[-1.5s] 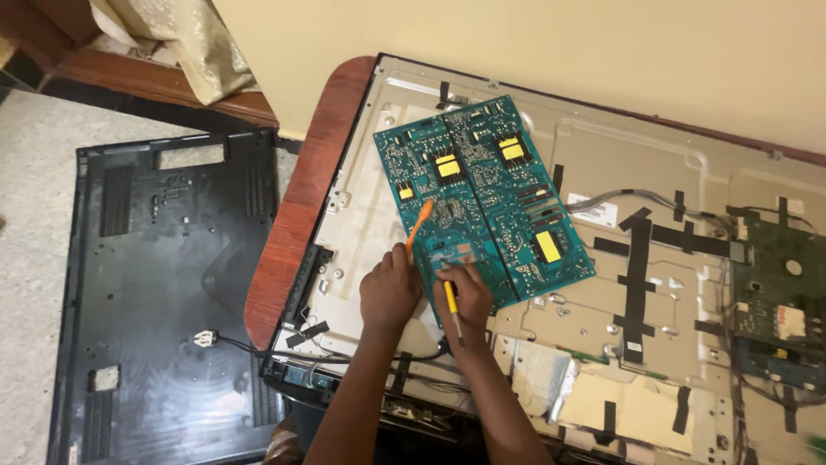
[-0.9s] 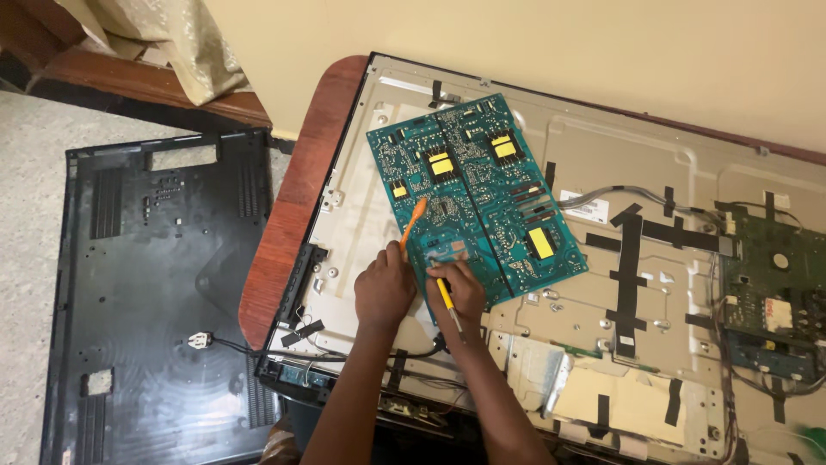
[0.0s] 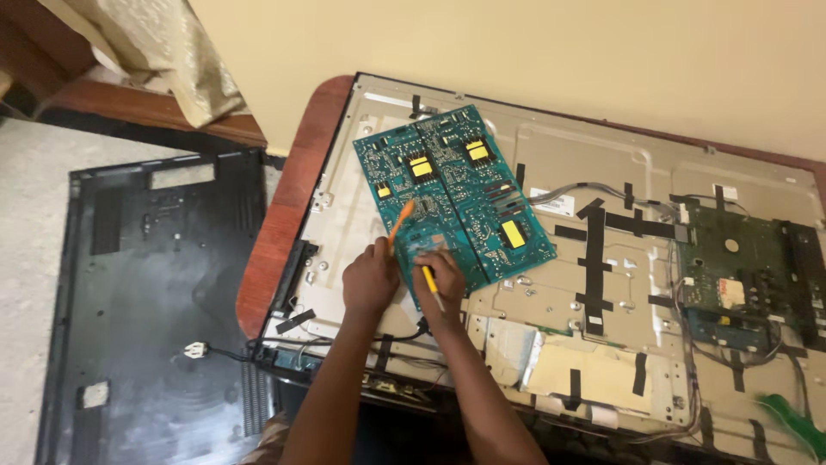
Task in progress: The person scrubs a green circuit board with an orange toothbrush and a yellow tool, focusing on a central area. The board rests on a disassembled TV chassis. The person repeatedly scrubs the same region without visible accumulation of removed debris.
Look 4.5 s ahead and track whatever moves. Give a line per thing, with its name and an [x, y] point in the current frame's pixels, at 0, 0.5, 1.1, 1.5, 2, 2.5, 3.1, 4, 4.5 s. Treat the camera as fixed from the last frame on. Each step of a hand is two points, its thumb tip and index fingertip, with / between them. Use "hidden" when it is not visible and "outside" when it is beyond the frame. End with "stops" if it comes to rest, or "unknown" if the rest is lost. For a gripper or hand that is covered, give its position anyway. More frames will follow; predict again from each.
orange toothbrush: [390, 239] [386, 266] [369, 262] [374, 252] [385, 247] [377, 259] [397, 276] [374, 256] [371, 254]
yellow-handled tool: [430, 280] [446, 282] [447, 282] [444, 275] [445, 274] [448, 277] [443, 279] [438, 277] [434, 282]
left hand: [394, 258]/[386, 246] [372, 283]/[376, 273] [362, 264]/[372, 253] [365, 265]/[377, 254] [377, 259]/[384, 253] [370, 271]/[372, 264] [399, 302]/[396, 289] [371, 266]/[359, 241] [372, 266]/[360, 238]
right hand: [420, 265]/[419, 258] [443, 259]/[447, 243] [442, 259]/[446, 242] [439, 254]/[444, 236] [442, 256]/[446, 236] [444, 258]/[444, 239] [440, 258]/[441, 243] [428, 260]/[430, 255] [421, 263]/[425, 259]

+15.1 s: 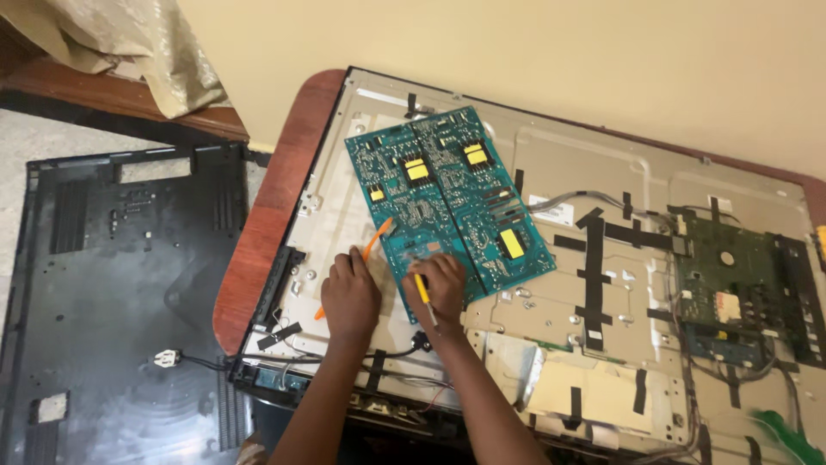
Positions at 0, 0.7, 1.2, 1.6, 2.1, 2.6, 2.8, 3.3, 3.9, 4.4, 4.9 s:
orange toothbrush: [360, 260] [363, 261] [363, 261] [364, 261] [364, 260] [362, 264] [363, 263] [363, 258] [365, 256] [364, 260] [380, 270]
yellow-handled tool: [422, 289] [429, 286] [421, 293] [424, 291] [429, 289] [427, 291] [432, 292] [430, 287] [431, 284] [430, 287] [441, 289]
left hand: [363, 270]/[353, 246] [363, 273]/[354, 248] [363, 275]/[355, 250] [366, 272]/[357, 249] [363, 272]/[355, 250] [362, 274]/[352, 250] [362, 274]/[353, 251] [363, 274]/[355, 250] [364, 273]/[356, 252] [365, 273]/[356, 250] [364, 287]/[371, 257]
right hand: [413, 271]/[417, 269] [417, 269]/[420, 266] [411, 276]/[413, 275] [415, 273]/[418, 271] [416, 274]/[420, 270] [414, 272]/[416, 270] [415, 273]/[419, 270] [414, 272]/[419, 271] [414, 271]/[420, 270] [415, 272]/[420, 270] [429, 268]/[434, 266]

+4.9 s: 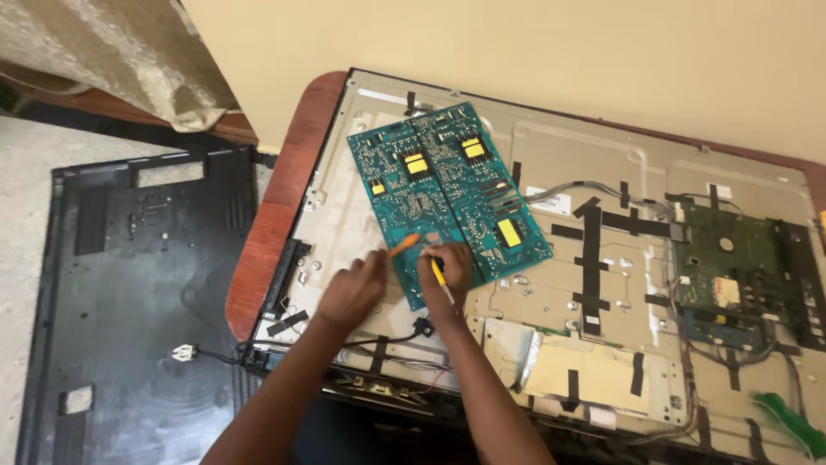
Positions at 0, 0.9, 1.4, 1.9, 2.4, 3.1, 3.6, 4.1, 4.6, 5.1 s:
orange toothbrush: [381, 258] [376, 257] [370, 250] [378, 242] [378, 242] [376, 240] [375, 243] [376, 238] [379, 249] [379, 251]
left hand: [366, 275]/[371, 246] [377, 282]/[376, 267] [373, 268]/[364, 238] [373, 263]/[366, 231] [373, 262]/[366, 229] [373, 265]/[365, 232] stops
right hand: [426, 254]/[431, 251] [435, 256]/[440, 252] [419, 258]/[428, 254] [414, 254]/[421, 251] [415, 253]/[421, 247] [413, 252]/[419, 249] [414, 254]/[418, 250] [410, 256]/[416, 253] stops

